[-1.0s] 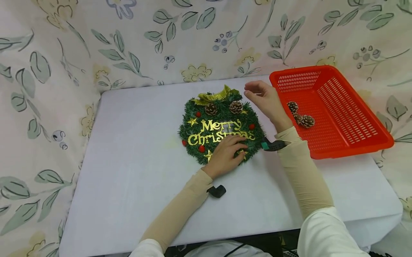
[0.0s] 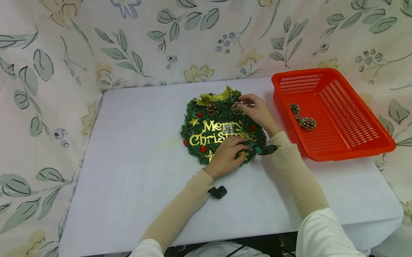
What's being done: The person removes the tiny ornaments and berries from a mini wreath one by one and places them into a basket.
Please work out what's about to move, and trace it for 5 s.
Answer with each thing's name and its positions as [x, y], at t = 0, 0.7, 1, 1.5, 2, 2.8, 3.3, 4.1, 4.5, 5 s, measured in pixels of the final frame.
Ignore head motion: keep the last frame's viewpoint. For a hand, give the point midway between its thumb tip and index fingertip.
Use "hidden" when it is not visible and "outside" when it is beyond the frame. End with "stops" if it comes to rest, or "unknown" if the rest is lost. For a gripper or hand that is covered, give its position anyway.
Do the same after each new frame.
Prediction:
white-tipped pine cone: [237, 109] [238, 108] [238, 107] [238, 107] [238, 108] [239, 106] [241, 104] [244, 99] [247, 95] [253, 91]
right hand: [238, 101] [237, 103] [237, 105] [236, 106] [236, 106] [238, 103] [240, 102] [244, 97] [247, 93] [253, 89]

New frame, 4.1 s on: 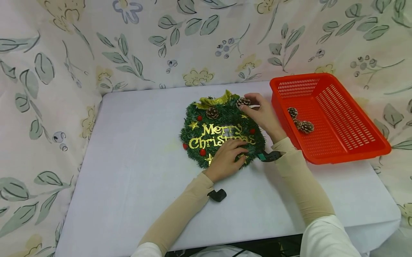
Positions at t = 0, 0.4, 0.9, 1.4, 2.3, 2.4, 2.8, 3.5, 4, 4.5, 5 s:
white-tipped pine cone: [243, 103] [246, 98] [252, 95] [264, 91] [291, 90] [293, 90] [301, 92] [311, 95] [317, 100] [320, 109] [313, 122]
left hand: [248, 154] [248, 154] [248, 154] [248, 154] [247, 153] [244, 152] [218, 142] [191, 143] stops
right hand: [243, 100] [246, 97] [252, 93] [263, 89] [290, 87] [292, 88] [299, 89] [309, 92] [317, 97] [319, 105] [311, 118]

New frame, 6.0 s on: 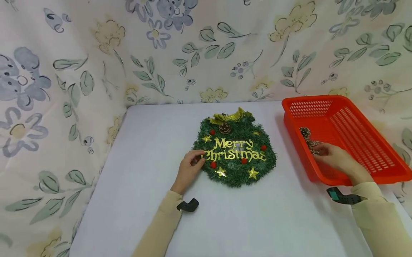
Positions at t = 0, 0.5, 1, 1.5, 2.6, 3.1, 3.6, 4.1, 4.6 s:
white-tipped pine cone: [315, 148] [317, 153] [317, 154] hidden [318, 163] stops

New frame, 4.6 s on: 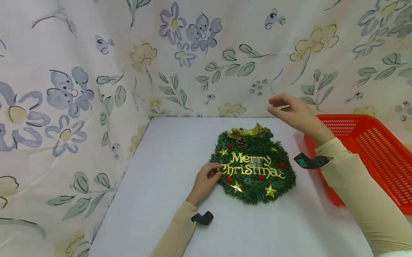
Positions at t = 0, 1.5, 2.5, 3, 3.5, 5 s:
right hand: [269, 106] [249, 114] [241, 131] [240, 140] [239, 143] [239, 144]

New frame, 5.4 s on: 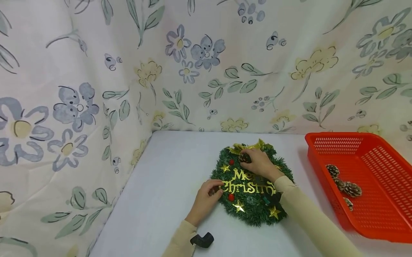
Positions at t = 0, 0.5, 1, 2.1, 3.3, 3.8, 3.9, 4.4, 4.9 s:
brown pine cone: [245, 158] [245, 158] [245, 157] [245, 153] [248, 149] [252, 146] [253, 147] [260, 145] [269, 142]
right hand: [241, 159] [241, 159] [241, 158] [240, 154] [242, 147] [245, 145] [247, 145] [254, 144] [265, 141]

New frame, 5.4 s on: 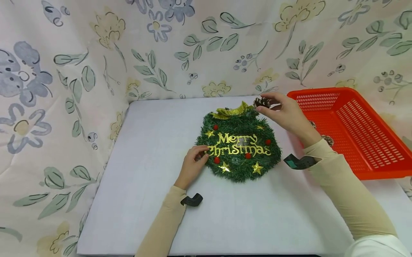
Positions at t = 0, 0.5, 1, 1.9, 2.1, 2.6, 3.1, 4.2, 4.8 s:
brown pine cone: [263, 103] [278, 99] [293, 98] [321, 98] [326, 100] [332, 104] [333, 110] [329, 126] [323, 129]
right hand: [259, 102] [274, 98] [291, 96] [320, 95] [325, 95] [331, 99] [331, 107] [327, 122] [322, 126]

